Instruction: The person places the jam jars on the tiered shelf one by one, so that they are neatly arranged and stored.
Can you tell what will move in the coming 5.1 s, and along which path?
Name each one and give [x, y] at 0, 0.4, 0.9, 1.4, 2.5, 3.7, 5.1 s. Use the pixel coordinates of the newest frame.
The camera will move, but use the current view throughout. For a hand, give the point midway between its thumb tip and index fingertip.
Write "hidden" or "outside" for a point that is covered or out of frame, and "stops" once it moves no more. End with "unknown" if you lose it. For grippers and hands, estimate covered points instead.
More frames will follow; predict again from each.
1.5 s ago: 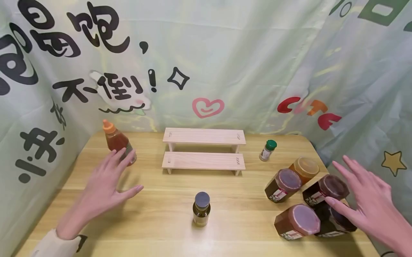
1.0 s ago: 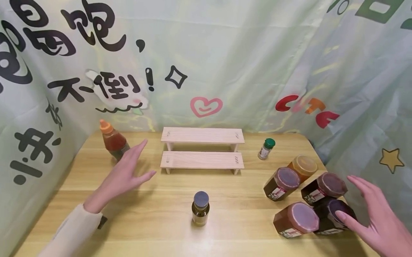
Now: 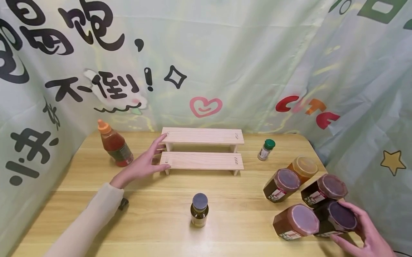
dark purple jam jar: [334, 218] [335, 219] [337, 222] [344, 223] [359, 179] [282, 121] [198, 123]
right hand: [342, 218] [342, 218] [343, 221] [352, 221] [373, 175] [290, 112] [198, 117]

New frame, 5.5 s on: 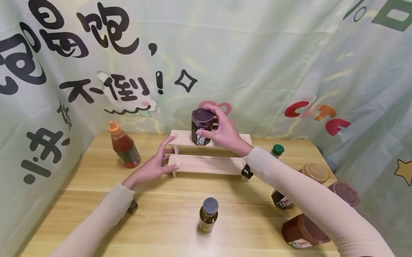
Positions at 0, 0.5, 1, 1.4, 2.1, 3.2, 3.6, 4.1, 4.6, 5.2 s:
right hand: [203, 120] [201, 120] [201, 120] [207, 119] [234, 118] [323, 169] [326, 200] [316, 223] [316, 229] [312, 229]

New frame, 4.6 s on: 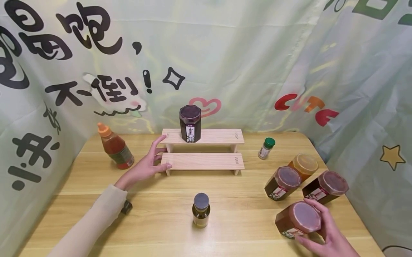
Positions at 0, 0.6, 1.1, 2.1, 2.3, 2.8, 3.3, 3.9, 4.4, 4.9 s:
red jam jar: [298, 220] [296, 219] [293, 213] [265, 172] [260, 162] [246, 142] [232, 127] [223, 125] stops
right hand: [306, 218] [303, 218] [300, 211] [273, 169] [266, 157] [252, 137] [236, 122] [228, 120] stops

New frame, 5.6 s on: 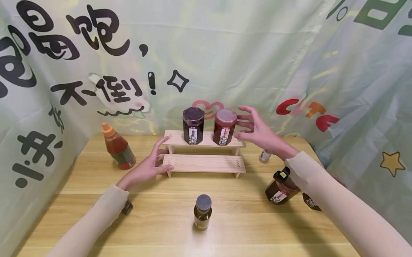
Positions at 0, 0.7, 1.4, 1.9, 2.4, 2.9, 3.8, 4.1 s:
brown jam jar: [283, 188] [283, 188] [283, 188] [283, 188] [285, 188] [285, 188] [274, 183] [262, 177]
right hand: [241, 120] [273, 134] [302, 167] [297, 181] [290, 185] [291, 185] [281, 180] [269, 174]

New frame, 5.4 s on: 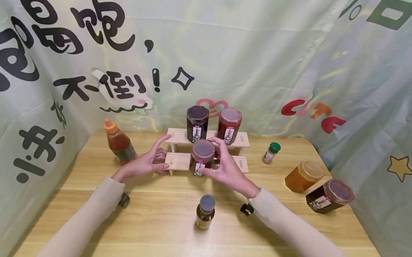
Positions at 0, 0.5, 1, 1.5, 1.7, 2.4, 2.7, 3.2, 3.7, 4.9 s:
brown jam jar: [202, 158] [190, 155] [183, 154] [181, 152] stops
right hand: [206, 156] [194, 153] [188, 150] [186, 148] [185, 148] [186, 148] [189, 148] [201, 146] [222, 147] [302, 164]

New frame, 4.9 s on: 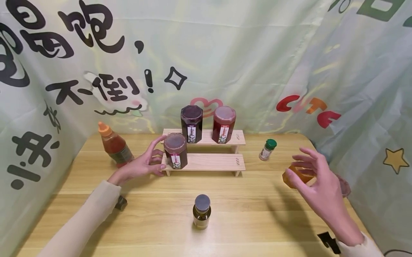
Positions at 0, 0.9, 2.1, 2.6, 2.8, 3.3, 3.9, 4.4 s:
dark red jam jar: [339, 188] [339, 188] [330, 192] [333, 195] [332, 198] [319, 195] [297, 189] [277, 179]
right hand: [297, 160] [341, 179] [337, 187] [340, 189] [340, 191] [325, 192] [302, 185] [281, 176]

